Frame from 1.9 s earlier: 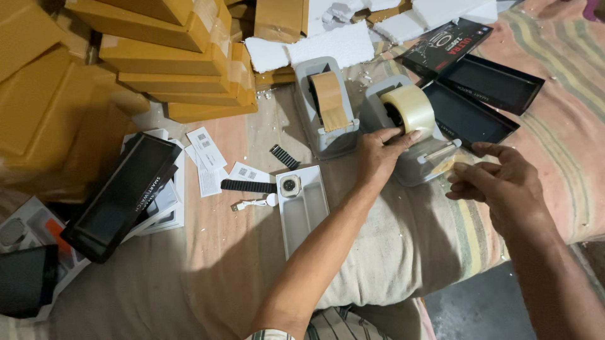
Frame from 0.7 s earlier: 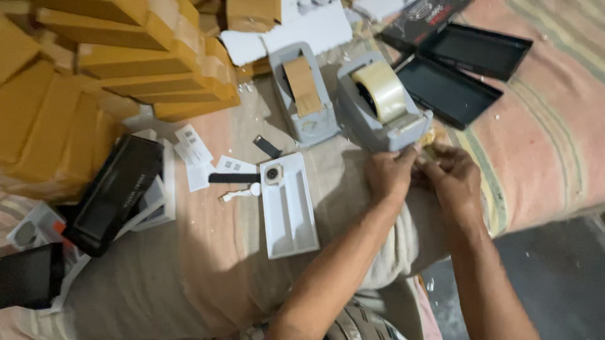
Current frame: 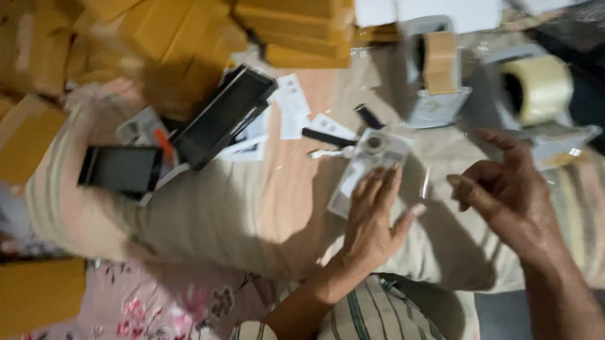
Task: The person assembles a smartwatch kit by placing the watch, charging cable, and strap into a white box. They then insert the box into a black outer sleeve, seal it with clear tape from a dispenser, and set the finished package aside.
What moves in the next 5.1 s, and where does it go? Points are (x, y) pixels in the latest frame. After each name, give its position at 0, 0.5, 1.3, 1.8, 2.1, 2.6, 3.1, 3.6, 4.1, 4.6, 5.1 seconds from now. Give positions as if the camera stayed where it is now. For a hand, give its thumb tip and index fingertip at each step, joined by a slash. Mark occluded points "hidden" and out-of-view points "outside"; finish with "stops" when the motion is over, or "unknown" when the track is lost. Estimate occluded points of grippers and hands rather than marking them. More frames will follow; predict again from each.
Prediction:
white box tray: (367, 172) (394, 186) (392, 188) (396, 188) (396, 188) (399, 189) (399, 188) (403, 191) stops
smartwatch body: (374, 143) (378, 149) (384, 153) stops
strip of clear tape: (435, 184) (388, 154) (373, 148) (373, 147) (374, 147) (375, 149) (375, 145) (372, 144) (374, 144) (374, 145) hidden
left hand: (419, 205)/(397, 162) (361, 201)/(353, 181) (359, 202)/(350, 176) (362, 205)/(352, 175) (363, 204)/(353, 176) (369, 197)/(353, 166) (367, 198)/(349, 159) (380, 195)/(363, 141) (377, 188)/(357, 140) (377, 186)/(359, 144) (377, 184)/(356, 140)
right hand: (456, 184)/(483, 137) (399, 154)/(421, 123) (382, 146)/(404, 115) (377, 142)/(398, 110) (375, 144)/(398, 114) (377, 149)/(400, 116) (382, 136)/(397, 116) (388, 129)/(393, 110) (385, 132)/(396, 113) (384, 140)/(402, 127) (385, 140)/(413, 130)

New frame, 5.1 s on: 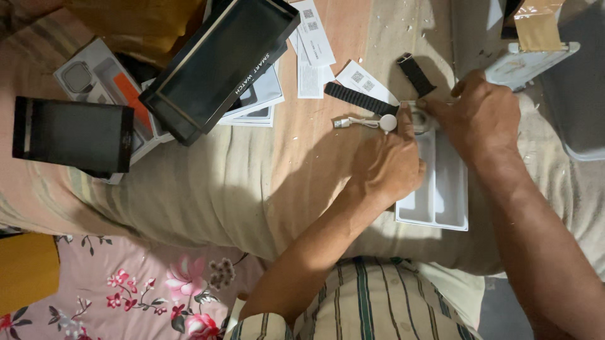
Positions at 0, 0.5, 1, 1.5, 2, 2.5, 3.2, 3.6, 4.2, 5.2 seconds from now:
white box tray: (433, 166) (430, 166) (428, 166) stops
left hand: (414, 161)/(392, 102) (413, 152)/(407, 93) (406, 157)/(396, 98) (403, 175)/(400, 120) (403, 166)/(395, 120) (462, 173)/(431, 107) (425, 132)/(416, 95) (423, 130)/(420, 93) (428, 142)/(430, 105) (381, 150)/(375, 120)
right hand: (425, 103)/(463, 92) (405, 153)/(414, 106) (412, 158)/(432, 111) (404, 188)/(424, 131) (434, 177)/(454, 132) (411, 215)/(462, 157) (413, 211)/(462, 156) (410, 211)/(460, 158) (414, 212)/(461, 156) (440, 201)/(466, 150)

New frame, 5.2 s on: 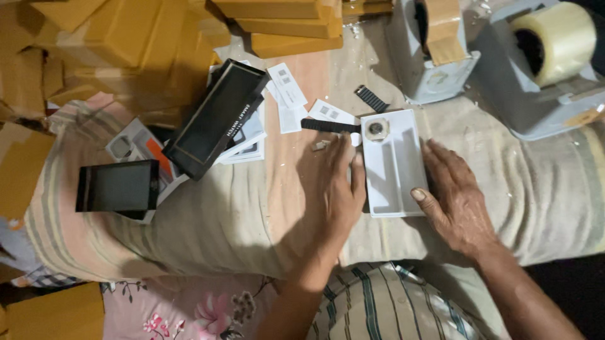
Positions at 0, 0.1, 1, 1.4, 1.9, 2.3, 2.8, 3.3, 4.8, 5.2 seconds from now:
left hand: (358, 159)/(347, 137) (354, 178)/(349, 154) (363, 186)/(359, 162) (368, 193)/(364, 180) (366, 196)/(362, 174) (384, 163)/(376, 131) (368, 135)/(381, 116) (388, 133)/(379, 113) (394, 139)/(381, 107) (395, 132)/(382, 107)
right hand: (412, 192)/(427, 146) (393, 186)/(409, 134) (349, 192)/(365, 141) (342, 164)/(363, 119) (358, 177)/(391, 128) (417, 193)/(425, 151) (405, 197)/(415, 158) (403, 198)/(416, 160) (402, 200)/(415, 164) (402, 199)/(416, 165)

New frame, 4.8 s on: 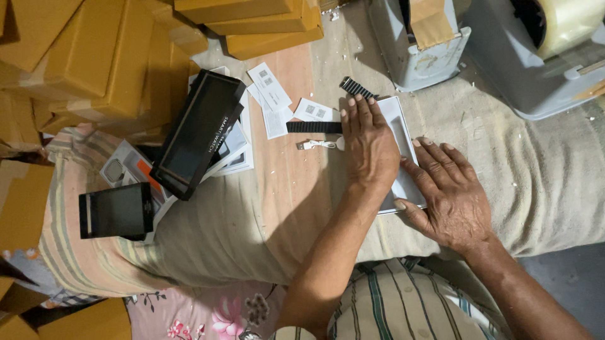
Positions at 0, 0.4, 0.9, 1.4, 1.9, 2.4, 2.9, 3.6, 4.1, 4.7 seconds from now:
left hand: (385, 130)/(367, 99) (385, 123)/(368, 97) (391, 143)/(372, 102) (401, 138)/(374, 105) (410, 139)/(377, 107) (406, 136)/(363, 104) (406, 178)/(365, 148) (411, 168)/(379, 135) (416, 152)/(371, 110) (420, 138)/(368, 103)

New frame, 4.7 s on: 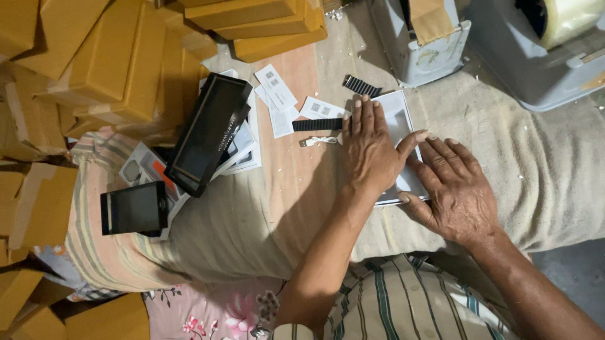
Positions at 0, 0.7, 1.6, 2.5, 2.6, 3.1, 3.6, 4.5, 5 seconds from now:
white box tray: (390, 149) (391, 148) (389, 145) (389, 143) (389, 143) (389, 144) (389, 142) (389, 142) (398, 160)
smartwatch body: (364, 113) (364, 113) (364, 113) (364, 113) (364, 113) (364, 113) (364, 113) (364, 113) (395, 120)
left hand: (423, 133)/(372, 100) (430, 137)/(378, 98) (424, 140)/(383, 114) (425, 162)/(380, 121) (418, 158)/(383, 130) (426, 136)/(374, 96) (426, 129)/(377, 93) (303, 135)/(301, 121) (361, 165)/(363, 153)
right hand: (398, 196)/(414, 156) (397, 197)/(414, 157) (394, 204)/(416, 154) (397, 202)/(414, 158) (396, 203)/(417, 158) (397, 202)/(412, 157) (397, 201)/(412, 160) (442, 176)/(448, 146) (467, 176)/(483, 150)

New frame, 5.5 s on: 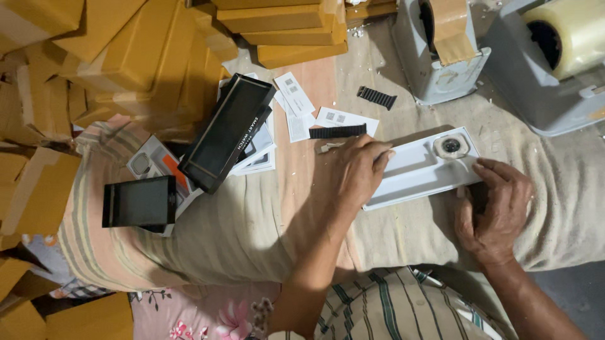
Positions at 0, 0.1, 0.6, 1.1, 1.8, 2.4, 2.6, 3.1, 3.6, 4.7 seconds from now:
smartwatch body: (451, 146) (446, 146) (398, 127) stops
long black ribbed watch strap: (337, 131) (337, 131) (337, 131) (337, 131) (348, 127) (372, 85) (361, 100) (450, 234) (456, 251) (481, 267)
short black ribbed watch strap: (376, 97) (376, 97) (376, 97) (376, 97) (376, 97) (379, 95) (385, 81) (479, 221) (478, 250) (474, 270)
left hand: (387, 153)/(386, 147) (384, 160)/(383, 152) (378, 174)/(375, 178) (388, 181)/(384, 178) (344, 134)/(340, 126) (371, 96)/(362, 86) (377, 106)/(362, 109) (472, 242)/(447, 241) (450, 237)/(442, 249) (464, 255)/(464, 259)
right hand: (466, 192)/(477, 167) (464, 190)/(474, 169) (454, 192)/(462, 175) (454, 193)/(458, 179) (452, 190)/(451, 180) (451, 191)/(451, 180) (453, 190)/(452, 178) (486, 236)/(479, 230) (490, 249)/(484, 245) (484, 271)/(475, 259)

